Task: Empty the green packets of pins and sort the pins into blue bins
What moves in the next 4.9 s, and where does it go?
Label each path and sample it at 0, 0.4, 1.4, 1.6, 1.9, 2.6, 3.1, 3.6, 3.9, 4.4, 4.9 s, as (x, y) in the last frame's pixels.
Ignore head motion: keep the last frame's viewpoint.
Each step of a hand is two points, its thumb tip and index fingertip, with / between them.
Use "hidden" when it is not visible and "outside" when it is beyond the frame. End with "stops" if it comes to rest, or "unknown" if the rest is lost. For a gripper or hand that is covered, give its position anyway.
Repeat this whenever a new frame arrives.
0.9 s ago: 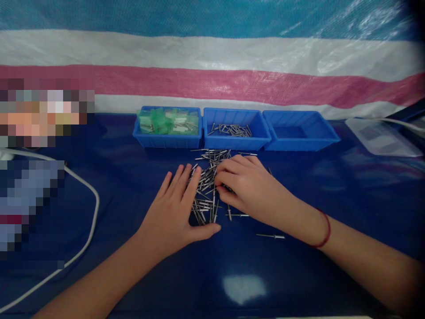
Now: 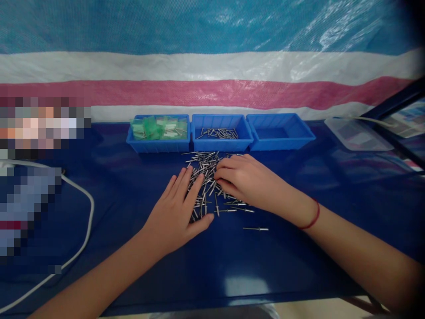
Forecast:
pile of metal pins: (211, 184) (211, 184) (211, 184) (211, 184) (211, 184) (211, 184) (223, 178) (214, 180) (214, 175) (216, 180) (217, 182)
metal pin: hidden hidden (214, 180) (212, 180) (216, 180) (223, 125) hidden hidden hidden hidden hidden
left hand: (211, 215)/(204, 177) (217, 196)/(210, 166) (215, 186)/(217, 180) (214, 185)/(215, 180) (212, 184)/(214, 180) (218, 211)/(203, 164) (214, 198)/(202, 155) (211, 193)/(205, 162) (212, 189)/(204, 158) (212, 189)/(214, 167) (203, 156)/(207, 140)
right hand: (219, 181)/(220, 184) (219, 179)/(220, 182) (215, 185)/(211, 186) (213, 187)/(211, 186) (217, 184)/(218, 181) (226, 128)/(225, 116) (237, 236)/(238, 173) (210, 205)/(207, 164) (213, 198)/(216, 168) (213, 198)/(213, 162) (256, 151)/(257, 131)

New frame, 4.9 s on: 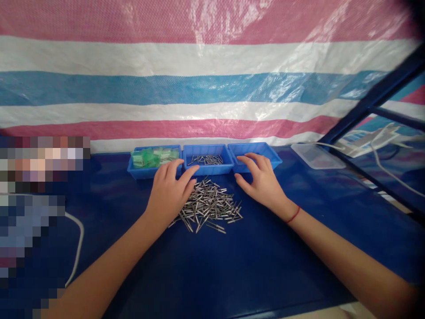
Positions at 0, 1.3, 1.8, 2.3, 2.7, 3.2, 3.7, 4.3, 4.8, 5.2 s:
pile of metal pins: (207, 204) (195, 202) (203, 203) stops
metal pin: hidden hidden hidden (206, 198) (204, 203) (206, 205) (216, 199) (242, 163) stops
left hand: (195, 182)/(198, 169) (213, 237)/(199, 188) (198, 205)/(200, 197) (202, 203)/(204, 200) (202, 205)/(204, 204) (204, 208)/(210, 205) (205, 206)/(208, 201) (181, 222)/(181, 222) (187, 214)/(188, 216) (199, 208)/(197, 193)
right hand: (238, 175)/(238, 160) (201, 209)/(197, 201) (207, 199)/(207, 198) (211, 204)/(210, 199) (206, 211)/(201, 207) (207, 211)/(204, 206) (216, 205)/(216, 204) (255, 160)/(253, 151) (210, 213)/(205, 204) (213, 204)/(209, 206)

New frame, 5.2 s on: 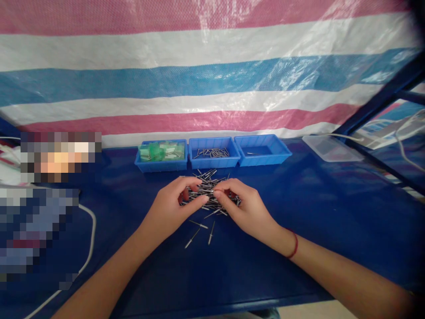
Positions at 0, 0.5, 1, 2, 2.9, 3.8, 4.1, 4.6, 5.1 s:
pile of metal pins: (209, 194) (209, 194) (209, 194) (218, 196) (214, 194) stops
metal pin: hidden hidden hidden hidden hidden (216, 188) (217, 191) (218, 193) (252, 139)
left hand: (204, 198)/(202, 184) (207, 198)/(208, 197) (208, 197)/(209, 198) (220, 217)/(208, 180) (218, 199)/(214, 177) (217, 197)/(220, 194) (219, 201)/(224, 199) (215, 197)/(214, 194) (201, 203)/(206, 200)
right hand: (217, 194)/(214, 196) (213, 202)/(208, 202) (218, 202)/(216, 202) (226, 221)/(227, 179) (218, 194)/(213, 189) (219, 192)/(217, 190) (220, 195)/(217, 194) (223, 196)/(218, 192) (261, 150)/(259, 152)

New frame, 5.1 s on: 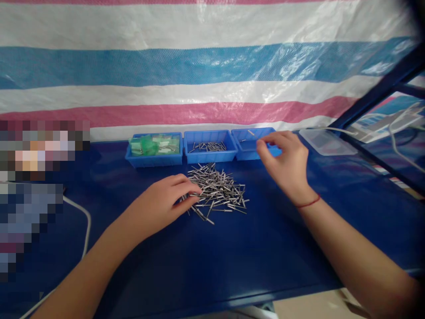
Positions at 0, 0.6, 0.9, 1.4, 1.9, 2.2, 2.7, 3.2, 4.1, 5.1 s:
metal pin: hidden hidden hidden (214, 195) (215, 196) (216, 197) (215, 197) (258, 136) hidden hidden
left hand: (197, 199)/(203, 197) (206, 220)/(205, 221) (209, 212)/(207, 213) (214, 202)/(211, 202) (220, 206)/(221, 208) (220, 206)/(221, 209) (215, 203)/(211, 202) (208, 226)/(211, 209) (209, 201)/(212, 203) (209, 193)/(213, 193)
right hand: (260, 144)/(258, 145) (237, 172)/(235, 167) (224, 193)/(216, 190) (220, 198)/(219, 199) (217, 200)/(217, 200) (218, 201)/(215, 202) (222, 199)/(217, 199) (263, 145)/(263, 149) (216, 205)/(214, 205) (213, 201)/(211, 202)

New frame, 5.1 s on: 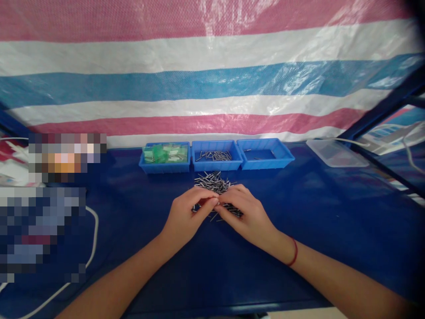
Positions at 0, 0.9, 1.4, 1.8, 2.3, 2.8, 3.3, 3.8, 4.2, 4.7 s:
pile of metal pins: (216, 191) (216, 191) (216, 191) (216, 191) (216, 191) (216, 191) (216, 191) (216, 191) (226, 196) (219, 197)
left hand: (215, 200)/(218, 200) (201, 205)/(206, 201) (204, 205)/(206, 204) (204, 198)/(206, 200) (204, 193)/(206, 190) (207, 198)/(210, 196) (204, 195)/(207, 191) (204, 234)/(204, 189) (221, 221)/(215, 181) (220, 218)/(216, 179)
right hand: (218, 208)/(216, 208) (261, 154)/(263, 148) (225, 176)/(222, 180) (220, 195)/(215, 195) (209, 201)/(208, 203) (210, 201)/(207, 202) (215, 197)/(214, 199) (266, 151)/(270, 145) (232, 184)/(226, 181) (218, 198)/(214, 198)

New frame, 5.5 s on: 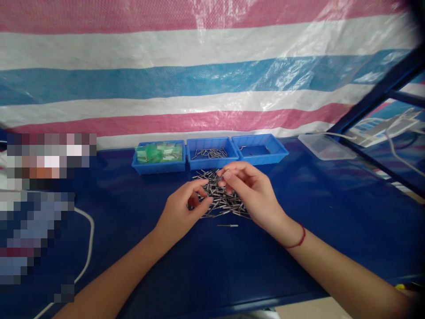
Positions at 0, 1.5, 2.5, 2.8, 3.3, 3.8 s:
metal pin: (224, 174) (214, 186) hidden hidden hidden hidden
left hand: (210, 200)/(210, 184) (206, 196)/(206, 189) (175, 207)/(186, 208) (187, 208)/(191, 206) (190, 202)/(193, 197) (190, 203)/(195, 201)
right hand: (226, 176)/(225, 172) (217, 188)/(220, 193) (237, 168)/(233, 160) (227, 178)/(222, 174) (222, 184)/(217, 184) (219, 187)/(213, 189)

